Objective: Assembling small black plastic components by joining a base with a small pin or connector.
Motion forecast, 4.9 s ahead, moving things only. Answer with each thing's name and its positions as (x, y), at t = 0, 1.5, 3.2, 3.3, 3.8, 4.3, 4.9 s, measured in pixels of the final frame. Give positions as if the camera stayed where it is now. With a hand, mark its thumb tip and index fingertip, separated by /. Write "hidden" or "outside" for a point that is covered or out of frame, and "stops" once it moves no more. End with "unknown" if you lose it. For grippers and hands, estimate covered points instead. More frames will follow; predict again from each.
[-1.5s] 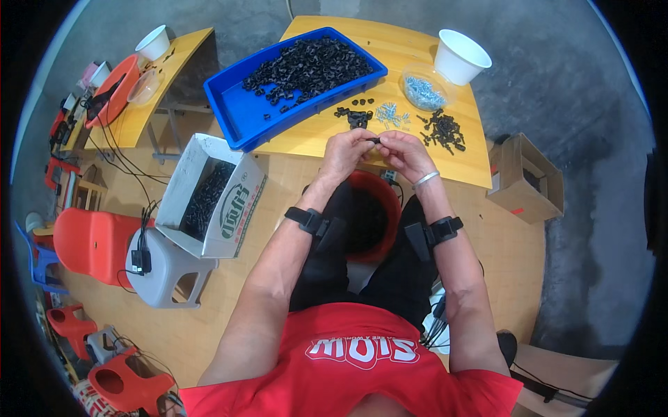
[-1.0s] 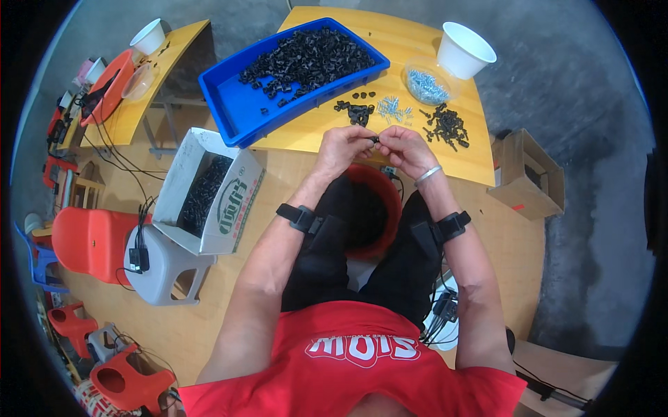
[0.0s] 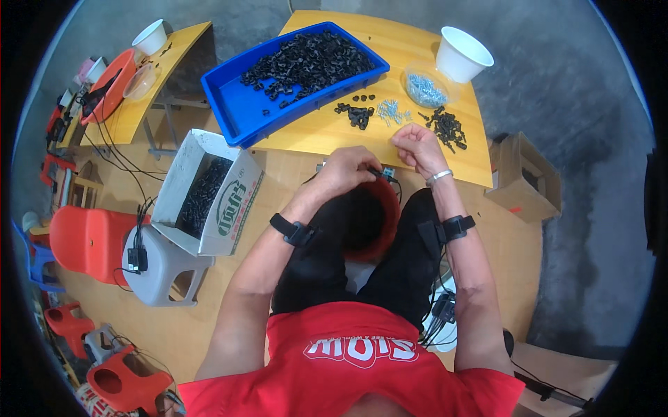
small black plastic base: hidden (367, 129) (334, 114) (332, 114) (341, 119) (349, 122) (371, 129)
small black plastic connector: hidden hidden (368, 124) (367, 124) hidden hidden (382, 130)
left hand: (372, 176)/(377, 168) (362, 126)/(367, 124) (328, 114)/(332, 106) (327, 114)/(331, 107) (336, 117)/(341, 111) (343, 122)/(348, 116) (366, 129)/(371, 124)
right hand: (393, 140)/(398, 139) (381, 129)/(382, 130) (365, 132)/(367, 123) (363, 130)/(366, 122) (358, 128)/(362, 126) (371, 140)/(375, 140) (389, 130)/(384, 129)

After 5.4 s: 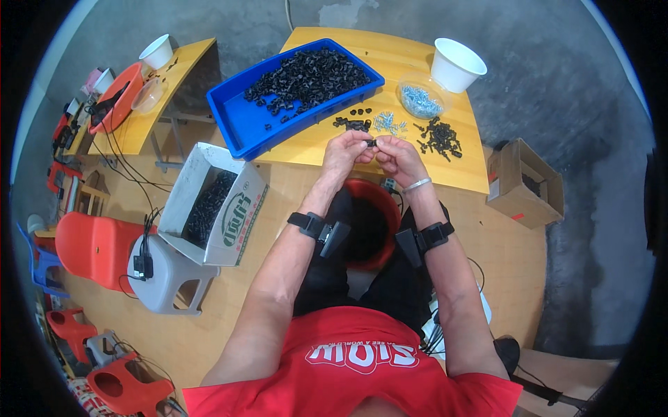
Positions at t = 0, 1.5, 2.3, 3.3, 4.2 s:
small black plastic base: (368, 143) (373, 167) hidden hidden hidden
small black plastic connector: (374, 143) (376, 167) hidden hidden hidden
left hand: (364, 143)/(370, 137) (369, 164)/(373, 162) (338, 129)/(339, 118) (351, 145)/(352, 133) (362, 150)/(362, 135)
right hand: (380, 141)/(376, 142) (379, 158)/(383, 160) (398, 144)/(400, 146) (394, 148)/(396, 146) (374, 144)/(375, 140)

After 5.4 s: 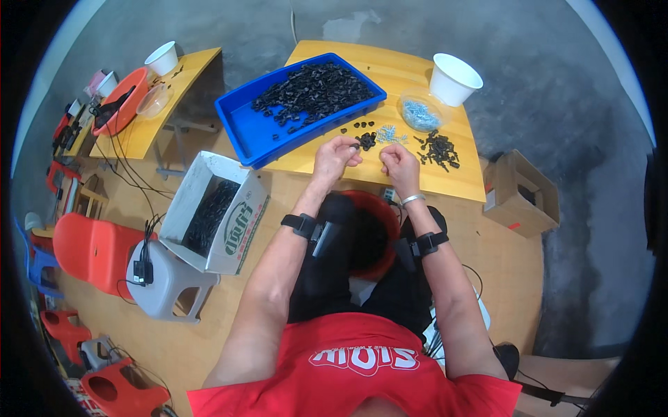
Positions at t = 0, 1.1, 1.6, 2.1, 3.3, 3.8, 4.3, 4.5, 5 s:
small black plastic base: (355, 146) (373, 153) (373, 157) (370, 152) (374, 156) (371, 159) hidden hidden hidden
left hand: (354, 149)/(357, 144) (372, 156)/(374, 151) (374, 157)/(376, 153) (368, 154)/(371, 149) (370, 157)/(374, 154) (368, 157)/(373, 156) (374, 198)/(376, 189) (365, 176)/(364, 170) (359, 149)/(352, 138)
right hand: (380, 158)/(382, 158) (391, 149)/(391, 147) (376, 152)/(377, 152) (395, 160)/(398, 153) (380, 153)/(382, 155) (374, 154)/(378, 157) (397, 152)/(401, 155) (399, 152)/(402, 155) (398, 149)/(400, 147)

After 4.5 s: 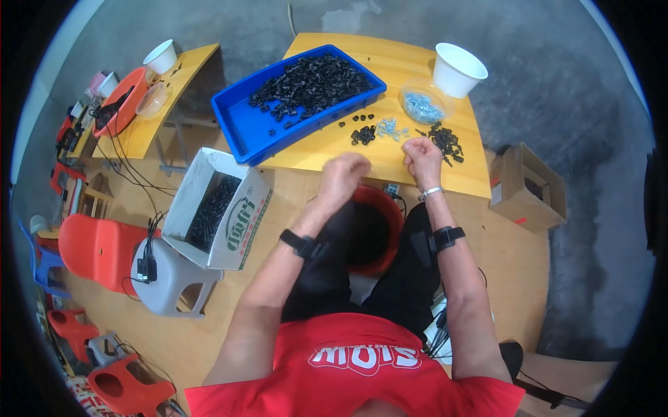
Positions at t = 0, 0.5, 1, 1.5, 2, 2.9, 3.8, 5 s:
left hand: (365, 171)/(365, 165) (360, 144)/(353, 133) (351, 143)/(347, 139) (361, 145)/(360, 140) (385, 148)/(388, 138) (388, 145)/(382, 147) (386, 148)/(384, 145) (352, 139)/(357, 129)

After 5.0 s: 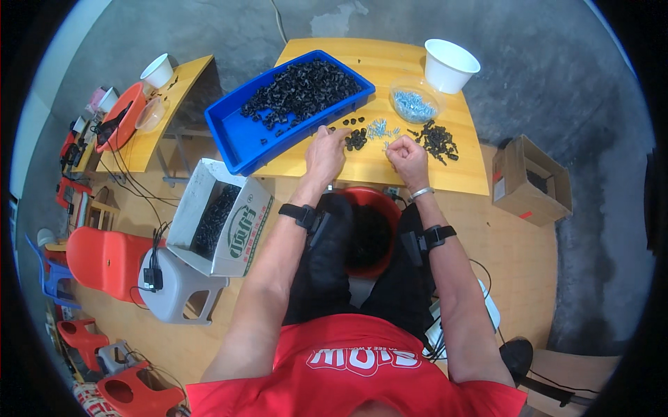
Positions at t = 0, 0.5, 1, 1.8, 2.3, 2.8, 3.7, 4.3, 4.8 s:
small black plastic base: hidden (345, 147) (362, 158) (375, 156) (338, 143) (340, 145) (359, 152) (359, 157) (359, 162)
small black plastic connector: hidden hidden hidden hidden hidden (354, 144) (366, 153) (362, 156) (362, 162)
left hand: (342, 143)/(347, 133) (342, 150)/(335, 143) (361, 163)/(361, 153) (373, 160)/(373, 156) (338, 147)/(338, 142) (340, 148)/(340, 143) (354, 151)/(360, 146) (355, 155)/(359, 152) (355, 162)/(358, 159)
right hand: (387, 150)/(392, 154) (388, 152)/(391, 153) (383, 153)/(382, 152) (381, 156)/(381, 154) (373, 150)/(373, 145) (357, 146)/(357, 140) (371, 153)/(369, 150) (367, 156)/(367, 154) (367, 155)/(372, 155)

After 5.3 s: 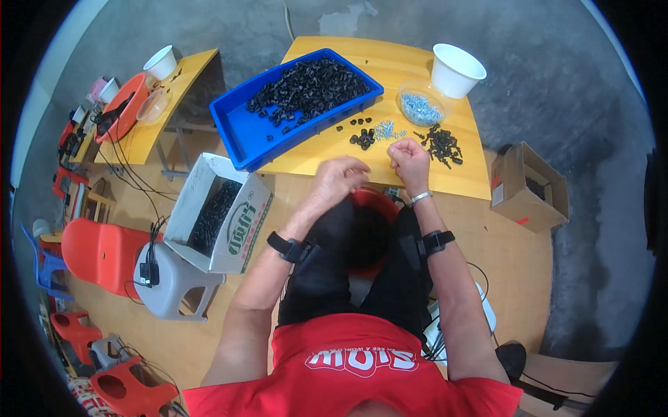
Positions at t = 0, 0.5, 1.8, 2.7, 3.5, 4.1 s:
handful of black plastic parts: hidden (314, 100) (297, 97) (349, 134) (348, 138) (343, 140)
left hand: (364, 179)/(368, 174) (319, 113)/(317, 96) (306, 86)/(306, 89) (358, 146)/(358, 139) (352, 157)/(355, 138) (332, 165)/(325, 145)

